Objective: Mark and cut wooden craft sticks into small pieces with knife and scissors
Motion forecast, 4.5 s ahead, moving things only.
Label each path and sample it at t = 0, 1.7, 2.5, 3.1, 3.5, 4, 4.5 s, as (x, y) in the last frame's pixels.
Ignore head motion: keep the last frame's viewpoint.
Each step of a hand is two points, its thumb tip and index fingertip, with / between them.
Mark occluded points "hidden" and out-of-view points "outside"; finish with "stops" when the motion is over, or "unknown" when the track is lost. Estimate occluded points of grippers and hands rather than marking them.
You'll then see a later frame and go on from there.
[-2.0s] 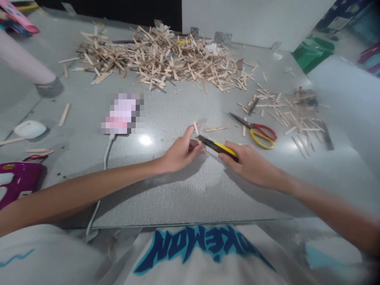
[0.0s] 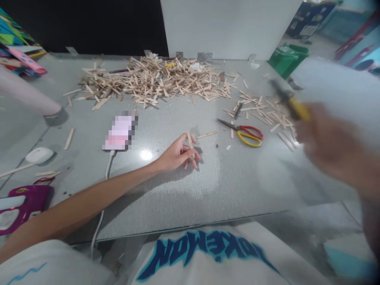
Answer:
scissors with red and yellow handles: (239, 130) hidden (227, 162) stops
wooden craft stick: (190, 141) (219, 130) (220, 140) (219, 141) (218, 140) (219, 144) (219, 144)
left hand: (199, 149)/(195, 145) (215, 133)/(207, 141) (213, 145)/(214, 156) (215, 144)/(216, 155) (214, 143)/(214, 154) (215, 148)/(216, 158) (215, 148)/(216, 158)

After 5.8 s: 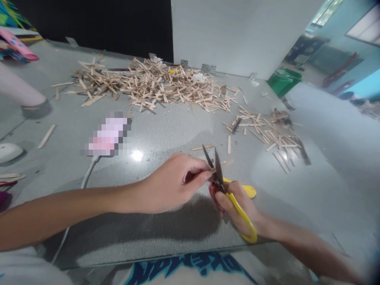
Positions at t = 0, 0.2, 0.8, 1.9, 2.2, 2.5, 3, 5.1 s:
right hand: (210, 193)/(219, 206) (209, 193)/(221, 207) (210, 191)/(220, 205) (216, 199)/(212, 199) (209, 194)/(216, 202) (210, 192)/(218, 204) (209, 192)/(219, 205) unknown

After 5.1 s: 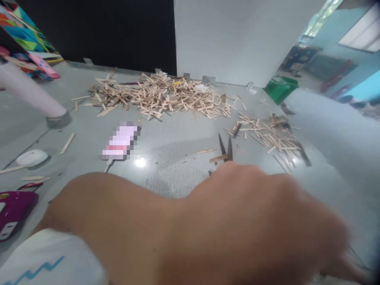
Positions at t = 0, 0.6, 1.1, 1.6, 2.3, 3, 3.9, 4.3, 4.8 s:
scissors with red and yellow handles: hidden (234, 171) (233, 177) (231, 182) (230, 185) stops
wooden craft stick: hidden (224, 155) (228, 160) (220, 135) (219, 137) (219, 139) (221, 140) (221, 139) (219, 137)

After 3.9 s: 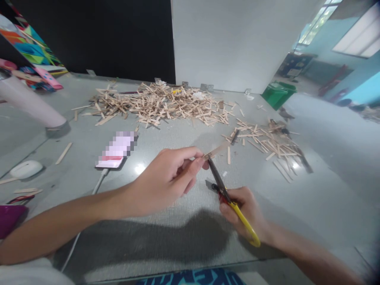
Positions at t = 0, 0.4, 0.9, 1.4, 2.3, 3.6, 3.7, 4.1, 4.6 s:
wooden craft stick: (214, 151) (214, 151) (213, 148) (214, 149) (203, 156) (202, 145) (203, 145) (208, 149) (209, 148)
left hand: (206, 160)/(201, 176) (207, 160)/(205, 173) (204, 158)/(199, 172) (207, 156)/(206, 170) (194, 157)/(183, 174) (198, 151)/(191, 163) (201, 153)/(195, 164) (204, 158)/(198, 171) (206, 160)/(207, 168)
right hand: (216, 206)/(230, 215) (216, 202)/(233, 214) (215, 202)/(230, 215) (215, 202)/(230, 214) (215, 204)/(237, 222) (219, 199)/(231, 215) stops

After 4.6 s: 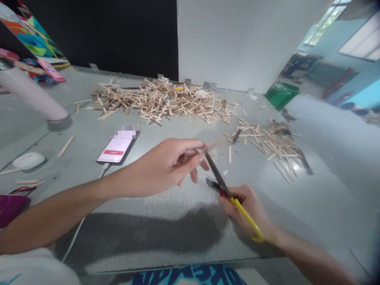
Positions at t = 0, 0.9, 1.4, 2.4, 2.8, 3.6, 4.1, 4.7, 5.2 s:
wooden craft stick: (212, 146) (198, 132) (201, 132) (205, 146) (204, 144) (203, 144) (204, 144) (205, 147) (203, 149)
left hand: (208, 157)/(209, 166) (203, 145)/(200, 148) (209, 148)/(207, 147) (197, 161)/(205, 156) (201, 159)/(206, 156) (205, 159)/(205, 159) (202, 161)/(210, 153) (199, 162)/(204, 160) (194, 166)/(200, 164)
right hand: (216, 198)/(232, 213) (225, 193)/(228, 214) (222, 194)/(228, 214) (222, 196)/(236, 223) (217, 194)/(231, 222) (218, 197)/(229, 219) (215, 196)/(232, 220) (214, 197)/(236, 227) (215, 198)/(239, 225)

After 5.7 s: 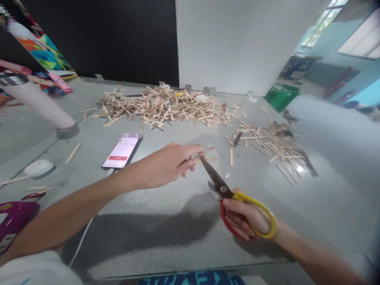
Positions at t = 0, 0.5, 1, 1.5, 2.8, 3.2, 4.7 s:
wooden craft stick: (205, 154) (205, 149) (205, 150) (204, 154) (204, 153) (201, 150) (200, 160)
left hand: (198, 162)/(201, 166) (203, 163)/(205, 165) (204, 166)/(204, 167) (200, 167)/(196, 171) (205, 157)/(213, 158) (201, 160)/(209, 155) (193, 163)/(202, 167)
right hand: (221, 199)/(245, 227) (220, 198)/(237, 226) (215, 200)/(237, 229) (217, 199)/(241, 228) (217, 198)/(240, 224) (230, 186)/(235, 221) (224, 198)/(245, 225)

